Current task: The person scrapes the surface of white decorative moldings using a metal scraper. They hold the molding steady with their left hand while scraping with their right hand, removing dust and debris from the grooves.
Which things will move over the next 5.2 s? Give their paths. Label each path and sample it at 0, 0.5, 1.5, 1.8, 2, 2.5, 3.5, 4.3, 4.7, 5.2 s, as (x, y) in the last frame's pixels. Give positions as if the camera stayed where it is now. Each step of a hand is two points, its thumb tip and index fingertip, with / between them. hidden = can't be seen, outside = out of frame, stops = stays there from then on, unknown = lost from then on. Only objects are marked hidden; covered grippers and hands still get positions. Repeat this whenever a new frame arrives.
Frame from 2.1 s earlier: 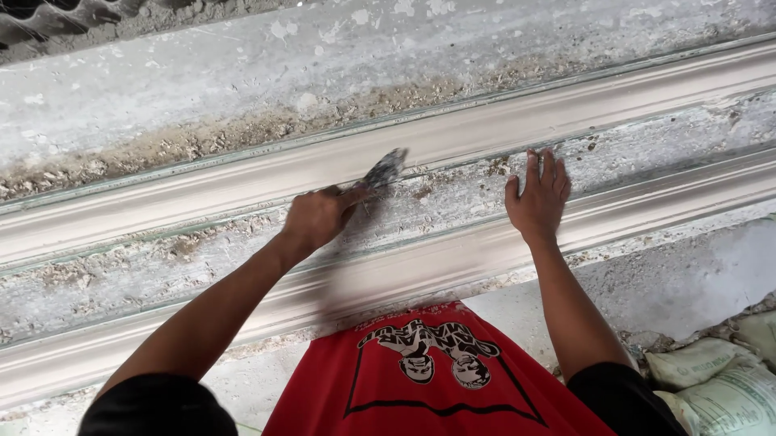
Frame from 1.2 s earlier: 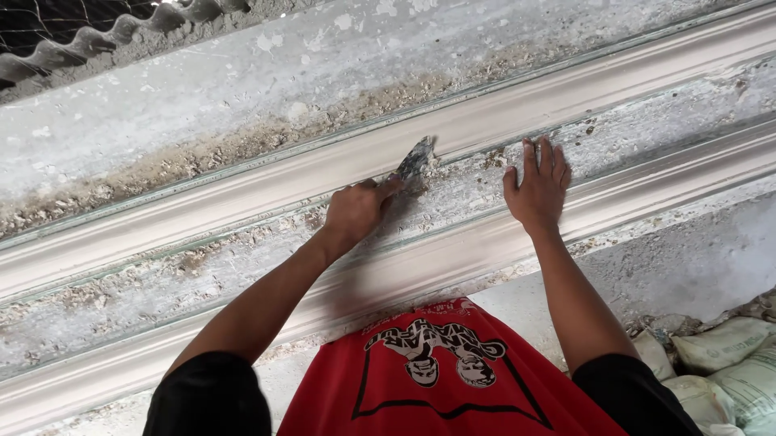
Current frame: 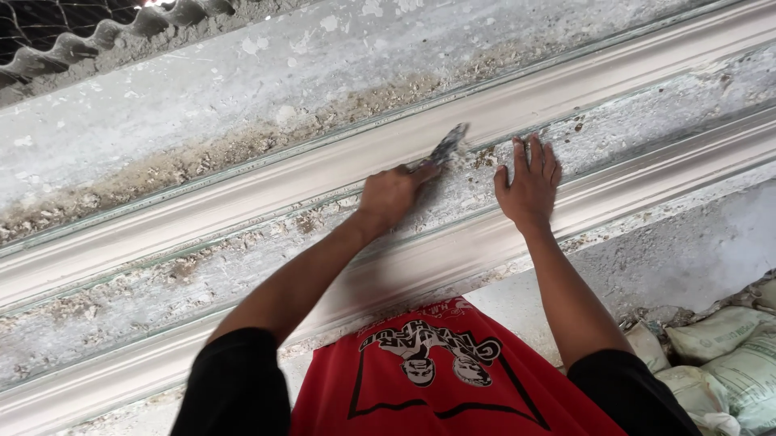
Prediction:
metal scraper: (443, 149) (329, 237) (320, 250) (320, 242) (308, 245) (288, 242) (441, 156) (450, 148) (461, 142) (471, 139)
left hand: (415, 188)/(427, 173) (321, 274)/(308, 251) (316, 285)/(302, 268) (316, 280)/(300, 265) (313, 276)/(298, 263) (308, 277)/(291, 273) (430, 186)/(418, 171) (430, 184)/(435, 171) (441, 177)/(447, 162) (452, 172)/(458, 158)
right hand: (503, 167)/(518, 138) (505, 167)/(518, 138) (420, 198)/(428, 167) (456, 238)/(459, 212) (458, 250)/(456, 223) (609, 174)/(614, 152) (604, 137)/(618, 108) (595, 138)/(602, 110) stops

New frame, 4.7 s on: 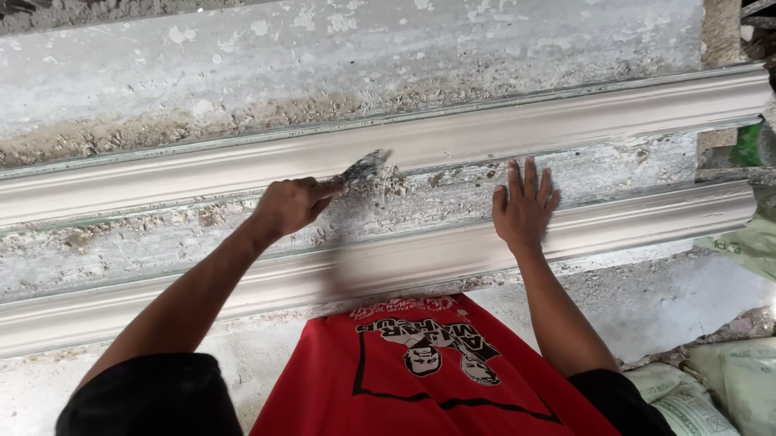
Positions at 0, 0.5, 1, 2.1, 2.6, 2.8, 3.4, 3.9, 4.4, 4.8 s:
metal scraper: (360, 171) (371, 170) (401, 166) (407, 164) (432, 159) (423, 160) (442, 157) (442, 157) (439, 160) (457, 154)
left hand: (334, 201)/(344, 187) (346, 199)/(356, 185) (370, 195)/(381, 183) (386, 192)/(399, 178) (401, 190)/(412, 176) (392, 190)/(406, 177) (409, 188)/(423, 171) (413, 188)/(426, 172) (417, 189)/(427, 174) (428, 186)/(439, 171)

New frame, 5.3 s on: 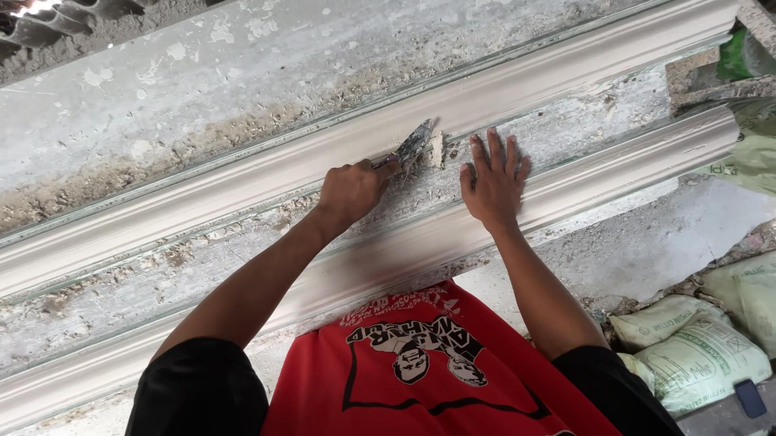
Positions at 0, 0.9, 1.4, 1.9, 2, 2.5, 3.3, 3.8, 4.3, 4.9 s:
metal scraper: (410, 147) (414, 147) (397, 207) (382, 201) (380, 199) (372, 201) (371, 196) stops
small white plaster fragment: (436, 149) (436, 149) (436, 149) (455, 140) (458, 140) (487, 134) (528, 140) (537, 151) (559, 134) (574, 138)
left hand: (387, 180)/(395, 164) (393, 185)/(402, 167) (375, 242)/(366, 219) (370, 238)/(360, 218) (370, 237)/(359, 218) (368, 234)/(354, 219) stops
right hand: (465, 169)/(474, 138) (464, 168)/(473, 138) (466, 168)/(474, 139) (447, 149)/(458, 152) (454, 149)/(463, 150) (480, 137)/(491, 138) (535, 151)/(528, 136) (535, 158)/(540, 154) (561, 141)/(565, 140) (582, 143)/(577, 131)

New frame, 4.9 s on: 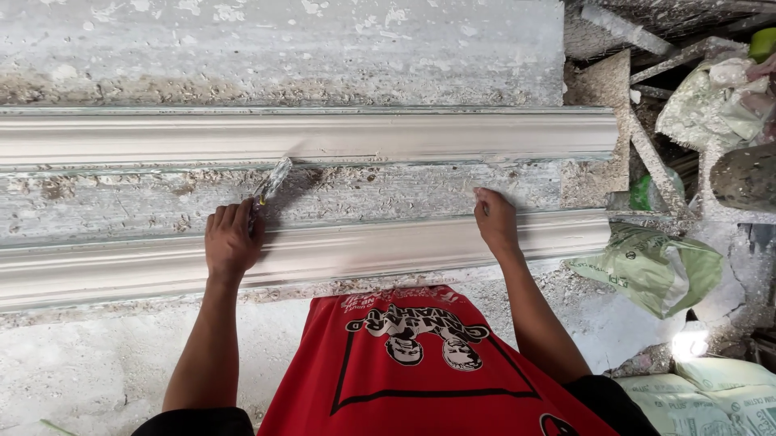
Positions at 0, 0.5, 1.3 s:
metal scraper: (273, 183) (279, 187) (344, 152)
small white plaster fragment: (473, 193) (457, 198) (457, 198)
left hand: (258, 215)/(251, 199) (264, 218)/(257, 198) (317, 172)/(325, 156)
right hand: (479, 199)/(478, 188) (475, 202)/(476, 198) (475, 187)/(489, 167)

